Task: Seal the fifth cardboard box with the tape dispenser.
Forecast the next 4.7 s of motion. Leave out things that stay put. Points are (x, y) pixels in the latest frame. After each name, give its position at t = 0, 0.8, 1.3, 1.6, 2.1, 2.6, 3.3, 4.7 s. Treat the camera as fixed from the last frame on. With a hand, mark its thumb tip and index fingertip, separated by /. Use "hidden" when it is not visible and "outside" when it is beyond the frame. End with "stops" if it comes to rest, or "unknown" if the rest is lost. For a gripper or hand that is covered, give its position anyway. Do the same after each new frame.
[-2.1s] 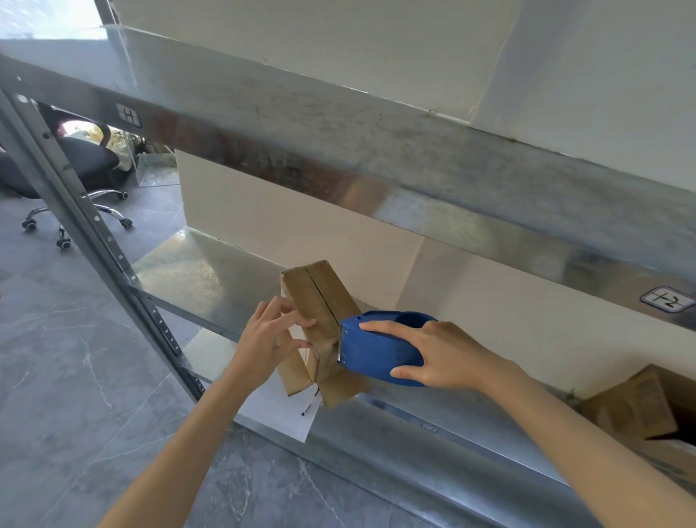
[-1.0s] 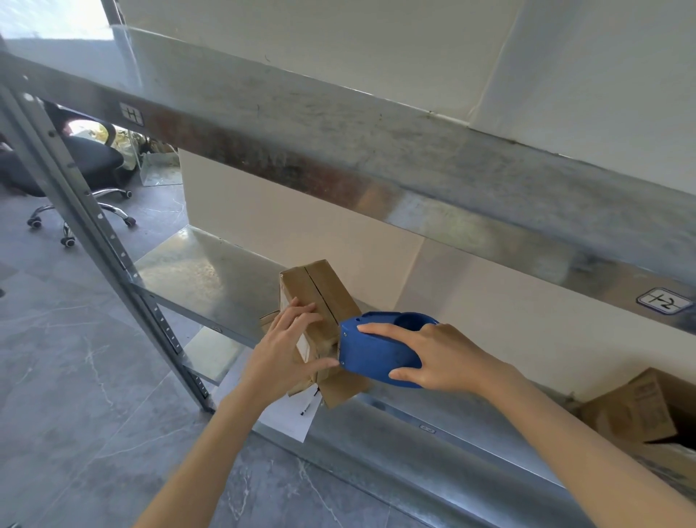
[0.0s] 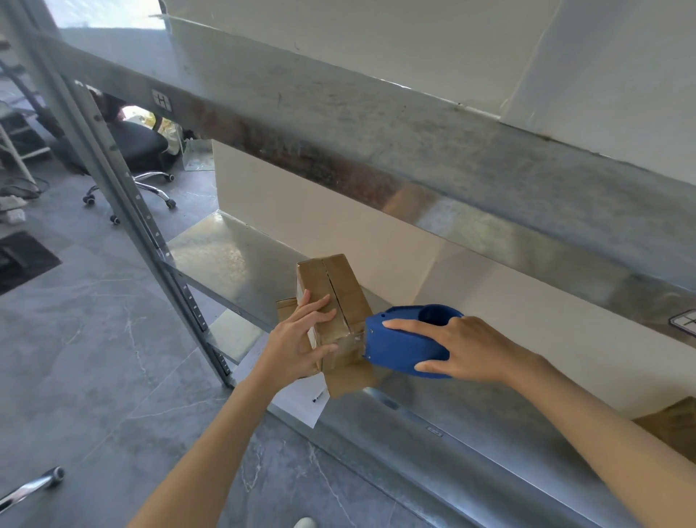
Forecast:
blue tape dispenser: (412, 341) (434, 325) (411, 324) (430, 344) (432, 344) (443, 341) stops
left hand: (338, 344)/(333, 311) (335, 345)/(333, 313) (338, 345)/(334, 313) (337, 346)/(334, 312) (345, 348)/(335, 312) (344, 341)/(335, 313) (313, 334)/(337, 311) (324, 334)/(335, 315)
right hand: (413, 359)/(394, 310) (430, 338)/(413, 289) (397, 338)/(390, 293) (420, 355)/(425, 313) (416, 337)/(431, 310) (352, 336)/(350, 303) (362, 314)/(353, 304) (352, 320)/(356, 298)

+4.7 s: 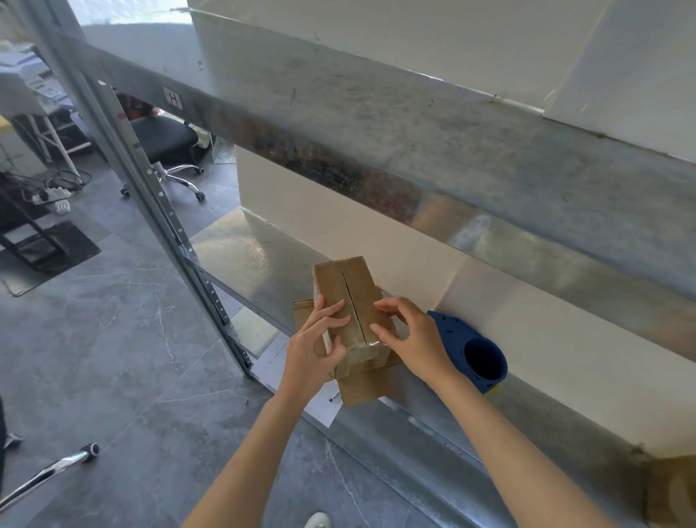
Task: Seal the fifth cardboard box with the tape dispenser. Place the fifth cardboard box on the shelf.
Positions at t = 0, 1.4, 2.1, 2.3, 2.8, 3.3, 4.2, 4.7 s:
small brown cardboard box: (352, 321) (354, 322) (351, 323) (342, 318) (329, 301) (322, 303) (328, 306) (328, 306)
left hand: (339, 340)/(351, 322) (348, 360)/(350, 316) (348, 360)/(339, 302) (321, 327)/(317, 275) (316, 307)/(311, 267) (322, 314)/(319, 251) (327, 318)/(320, 254) (321, 319)/(317, 254)
right hand: (368, 328)/(373, 304) (380, 348)/(374, 312) (374, 344)/(369, 303) (383, 333)/(369, 296) (368, 313)/(373, 286) (313, 316)/(384, 275) (319, 317)/(383, 277) (325, 319)/(384, 277)

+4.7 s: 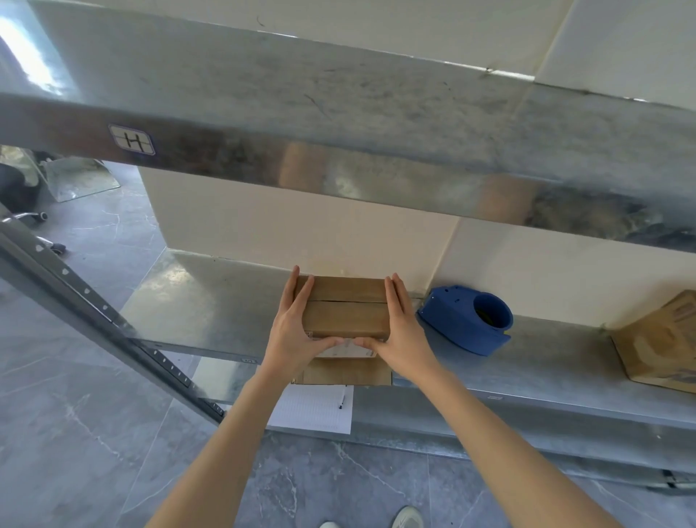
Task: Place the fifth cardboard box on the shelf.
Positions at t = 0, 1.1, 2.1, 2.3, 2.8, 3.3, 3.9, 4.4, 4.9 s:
small brown cardboard box: (346, 323) (343, 326) (333, 316) (336, 316) (327, 318) (328, 309) (326, 310) (370, 293) (588, 315)
left hand: (345, 339)/(311, 274) (315, 358)/(294, 333) (312, 327)/(266, 283) (277, 321)/(263, 283) (290, 337)/(277, 293) (300, 356)/(278, 295) (296, 340)/(265, 272) (330, 317)/(304, 236) (535, 326)/(538, 240)
right hand: (349, 337)/(389, 273) (380, 353)/(391, 328) (370, 328)/(406, 281) (375, 331)/(404, 280) (358, 378)/(389, 279) (362, 350)/(386, 277) (361, 339)/(394, 261) (410, 317)/(445, 250) (644, 346)/(675, 279)

